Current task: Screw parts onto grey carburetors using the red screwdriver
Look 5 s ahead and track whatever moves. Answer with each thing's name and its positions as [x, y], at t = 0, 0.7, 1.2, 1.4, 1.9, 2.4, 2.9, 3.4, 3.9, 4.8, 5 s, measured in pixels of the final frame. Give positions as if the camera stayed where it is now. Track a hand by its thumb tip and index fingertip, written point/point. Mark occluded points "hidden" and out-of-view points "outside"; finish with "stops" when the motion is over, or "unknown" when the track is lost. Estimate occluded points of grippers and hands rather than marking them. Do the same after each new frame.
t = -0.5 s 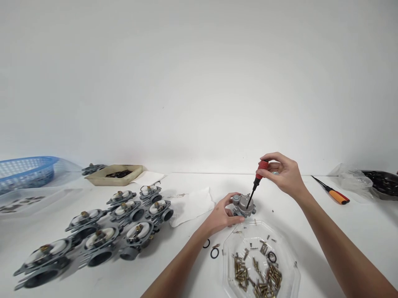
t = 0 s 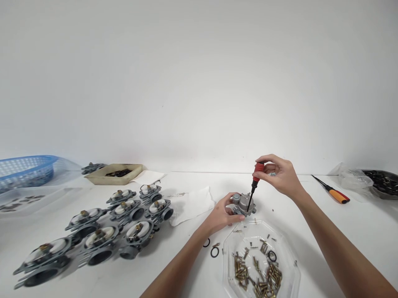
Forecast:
red-handled screwdriver: [255, 182] [255, 181] [258, 179] [257, 179] [256, 181] [256, 181] [257, 183] [256, 182] [256, 183] [259, 195] [257, 196]
right hand: [254, 174]/[257, 164] [255, 172]/[258, 163] [258, 169]/[262, 160] [258, 169]/[261, 160] [256, 171]/[260, 162] [256, 173]/[260, 163] [256, 173]/[260, 164] [255, 172]/[259, 163] [255, 172]/[259, 163] [256, 183]/[256, 174] [256, 183]/[256, 174]

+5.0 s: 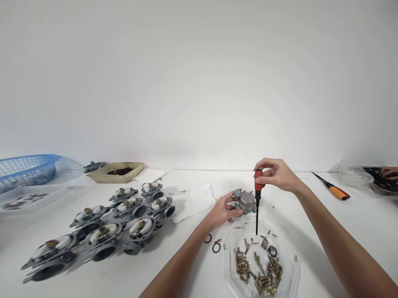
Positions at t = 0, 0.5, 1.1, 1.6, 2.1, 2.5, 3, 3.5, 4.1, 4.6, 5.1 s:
red-handled screwdriver: [258, 193] [273, 184] [292, 199] [284, 198] [282, 198] [284, 196] [282, 209] [280, 221] [279, 223] [286, 199] [284, 196]
left hand: [244, 210]/[242, 189] [241, 202]/[240, 189] [240, 198]/[243, 193] [240, 199]/[244, 194] [240, 199]/[244, 197] [241, 201]/[243, 194] [245, 212]/[240, 195] [242, 212]/[242, 194] [248, 211]/[244, 195] stops
right hand: [256, 180]/[257, 171] [288, 176]/[292, 177] [295, 181]/[299, 196] [286, 190]/[296, 196] [284, 190]/[293, 196] [286, 189]/[294, 194] [281, 197]/[288, 201] [276, 208]/[282, 209] [277, 207]/[282, 209] [289, 190]/[296, 194] [288, 189]/[294, 194]

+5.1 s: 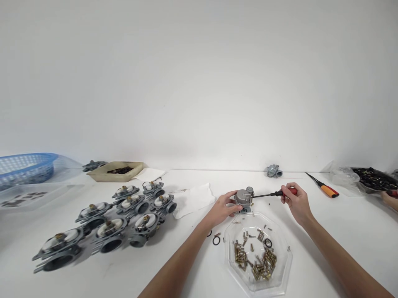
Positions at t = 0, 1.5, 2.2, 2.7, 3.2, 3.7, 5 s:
red-handled screwdriver: [278, 193] [278, 193] [277, 194] [276, 206] [272, 209] [273, 206] [265, 218]
right hand: [282, 186]/[287, 190] [281, 186]/[286, 190] [280, 187]/[286, 191] [277, 193]/[281, 195] [271, 198]/[277, 200] [272, 196]/[278, 199] [265, 209]/[270, 209]

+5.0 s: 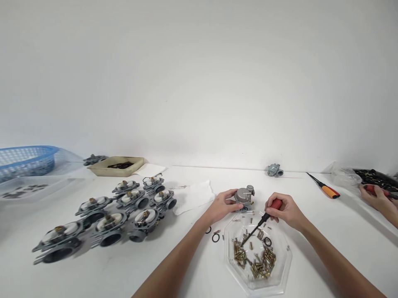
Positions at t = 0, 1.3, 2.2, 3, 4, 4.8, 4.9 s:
red-handled screwdriver: [266, 217] [273, 217] [274, 216] [279, 194] stops
right hand: [266, 208]/[271, 208] [270, 207]/[275, 208] [272, 204]/[277, 206] [282, 185]/[287, 190] [282, 185]/[287, 191] stops

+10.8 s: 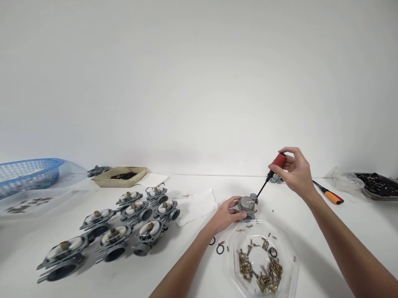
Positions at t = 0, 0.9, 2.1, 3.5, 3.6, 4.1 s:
red-handled screwdriver: [272, 172] [259, 181] [259, 182] [263, 184] stops
right hand: [270, 166]/[280, 155] [254, 178]/[256, 167] [254, 179]/[255, 168] [264, 173]/[255, 167] [262, 174]/[255, 170] [261, 177]/[256, 166]

